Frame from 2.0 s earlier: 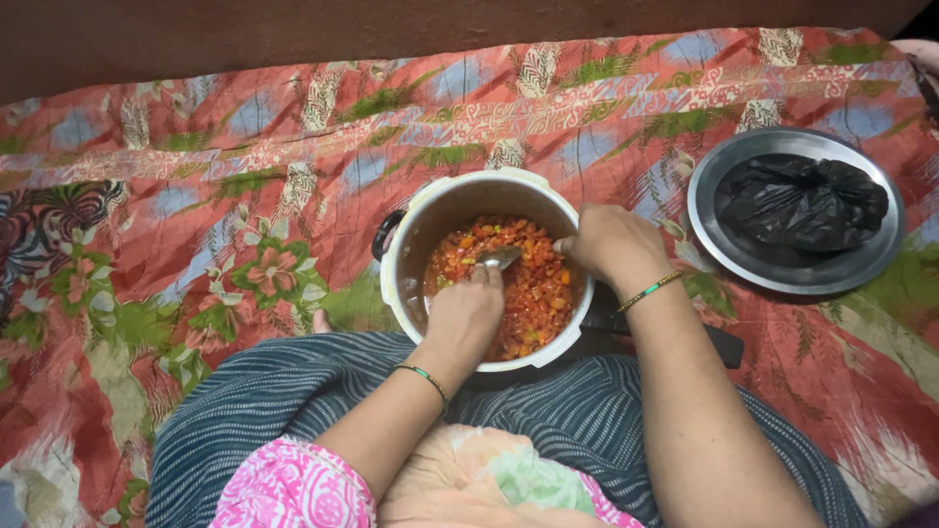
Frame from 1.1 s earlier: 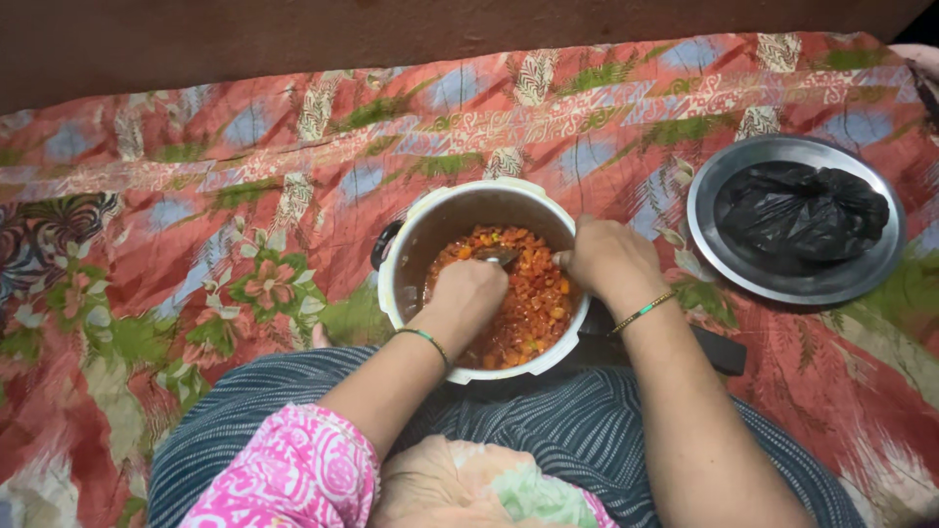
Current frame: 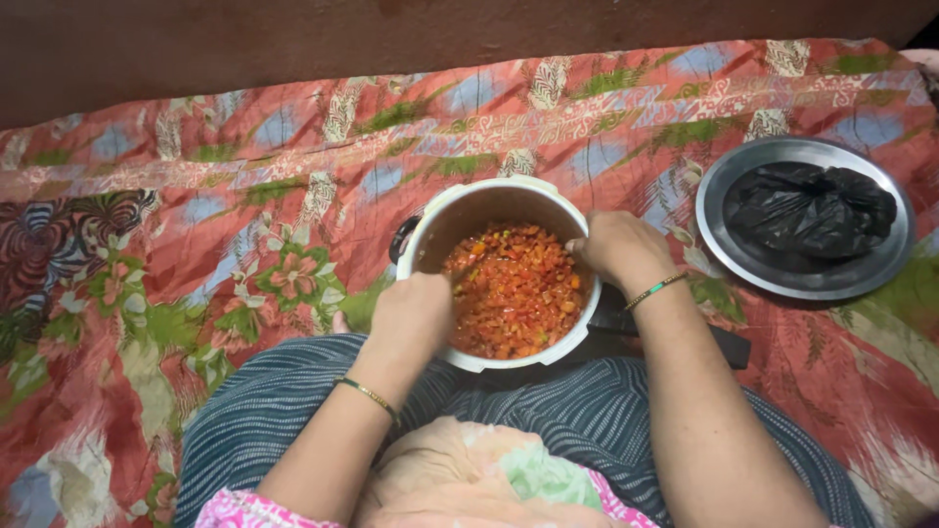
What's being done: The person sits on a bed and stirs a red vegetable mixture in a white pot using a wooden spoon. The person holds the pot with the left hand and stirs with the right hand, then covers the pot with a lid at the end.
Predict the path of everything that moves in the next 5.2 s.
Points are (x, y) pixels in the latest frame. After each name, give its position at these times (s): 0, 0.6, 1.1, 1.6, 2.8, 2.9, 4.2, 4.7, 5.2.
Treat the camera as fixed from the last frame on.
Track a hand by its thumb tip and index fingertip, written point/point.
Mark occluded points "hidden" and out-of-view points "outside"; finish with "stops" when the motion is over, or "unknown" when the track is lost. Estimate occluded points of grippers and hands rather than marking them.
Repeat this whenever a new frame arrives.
metal spoon: (453, 279) (461, 261) (481, 267) (486, 265) (510, 272) (514, 269) (484, 270) (505, 288) (488, 298)
left hand: (434, 303)/(433, 304) (455, 261)/(451, 262) (467, 279)/(471, 271) (454, 281)/(463, 276) (487, 282)/(486, 287) (490, 281)/(491, 285) (475, 267)/(474, 280) (501, 314)/(502, 317) (466, 318)/(465, 321)

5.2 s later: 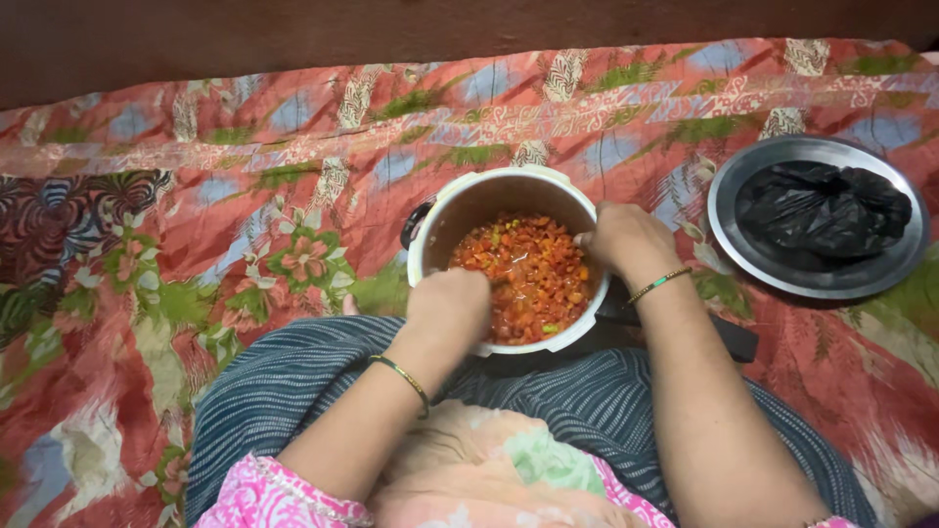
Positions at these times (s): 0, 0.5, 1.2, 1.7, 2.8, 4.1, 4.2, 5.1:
metal spoon: (493, 283) (506, 263) (522, 239) (534, 285) hidden (522, 293) (519, 291) (515, 303)
left hand: (471, 301)/(470, 304) (462, 268)/(463, 274) (506, 255)/(510, 254) (516, 299)/(522, 295) (498, 336)/(496, 340) (499, 305)/(497, 307) (490, 300)/(489, 300) (493, 308)/(490, 308)

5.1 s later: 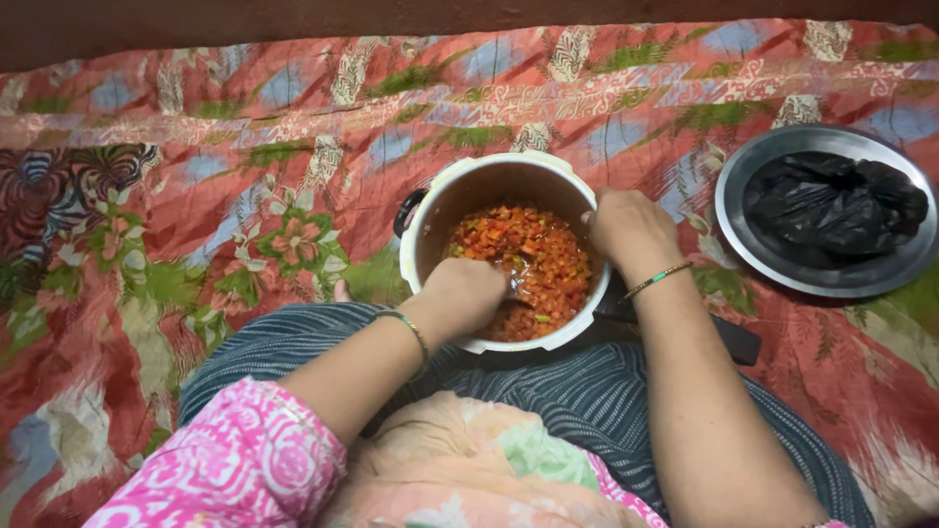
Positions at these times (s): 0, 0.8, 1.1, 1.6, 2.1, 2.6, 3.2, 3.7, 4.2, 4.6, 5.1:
metal spoon: (514, 292) (487, 210) (514, 222) (555, 242) (521, 271) (477, 308) (471, 314) (453, 247) (482, 263) (505, 276) (534, 292)
left hand: (491, 297)/(488, 297) (466, 233)/(466, 234) (467, 225)/(468, 230) (540, 260)/(552, 255) (507, 322)/(501, 323) (451, 299)/(443, 301) (457, 306)/(450, 302) (424, 268)/(424, 260) (452, 243)/(452, 247) (474, 230)/(476, 234) (501, 304)/(507, 297)

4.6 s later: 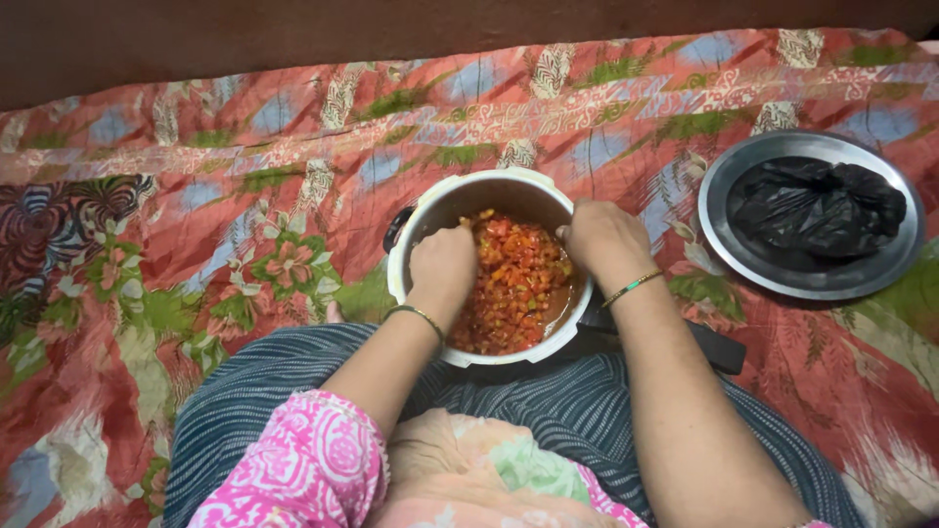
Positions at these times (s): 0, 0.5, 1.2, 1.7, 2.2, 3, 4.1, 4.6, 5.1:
metal spoon: (489, 287) (517, 302) (479, 285) (501, 233) (459, 241) (508, 262) (513, 267) (504, 278) (504, 273)
left hand: (458, 242)/(461, 246) (485, 315)/(492, 307) (452, 290)/(453, 294) (480, 246)/(482, 239) (437, 262)/(440, 259) (487, 275)/(486, 278) (487, 274)/(485, 277) (477, 283)/(474, 286) (478, 280)/(477, 283)

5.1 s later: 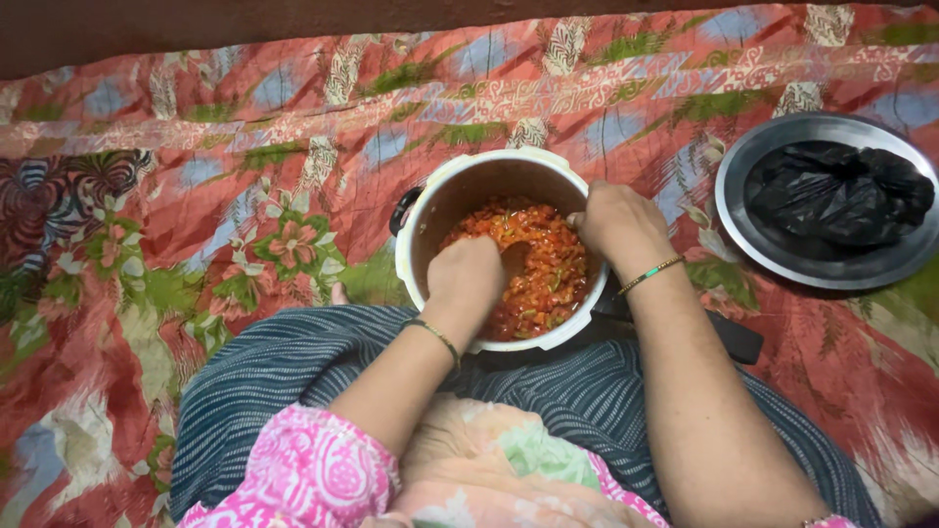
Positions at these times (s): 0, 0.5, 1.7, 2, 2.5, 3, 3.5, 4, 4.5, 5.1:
metal spoon: (512, 258) (521, 258) (528, 267) (520, 248) (534, 257) (523, 241) (532, 255) (531, 250) (537, 264) (521, 250)
left hand: (486, 265)/(484, 268) (496, 267)/(494, 267) (509, 276)/(509, 269) (500, 266)/(503, 261) (511, 271)/(514, 267) (501, 254)/(502, 251) (509, 260)/(510, 258) (508, 253)/(509, 251) (513, 266)/(514, 267) (492, 269)/(492, 266)

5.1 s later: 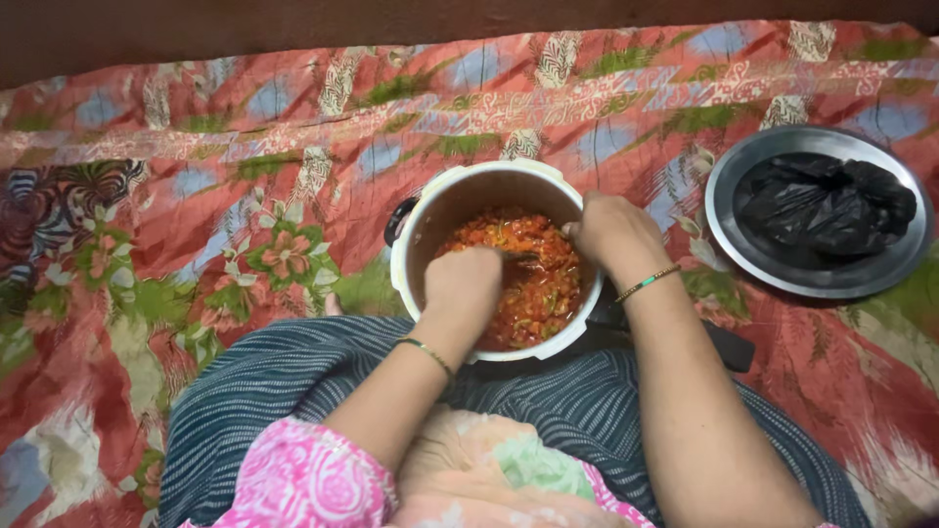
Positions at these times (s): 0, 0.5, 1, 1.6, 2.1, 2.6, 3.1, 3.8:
metal spoon: (515, 258) (443, 239) (453, 241) hidden hidden (479, 307) (462, 268) (473, 258)
left hand: (487, 277)/(487, 273) (431, 255)/(430, 254) (441, 263)/(444, 259) (443, 277)/(445, 278) (464, 294)/(463, 300) (489, 302)/(492, 308) (442, 264)/(450, 253) (471, 266)/(468, 255)

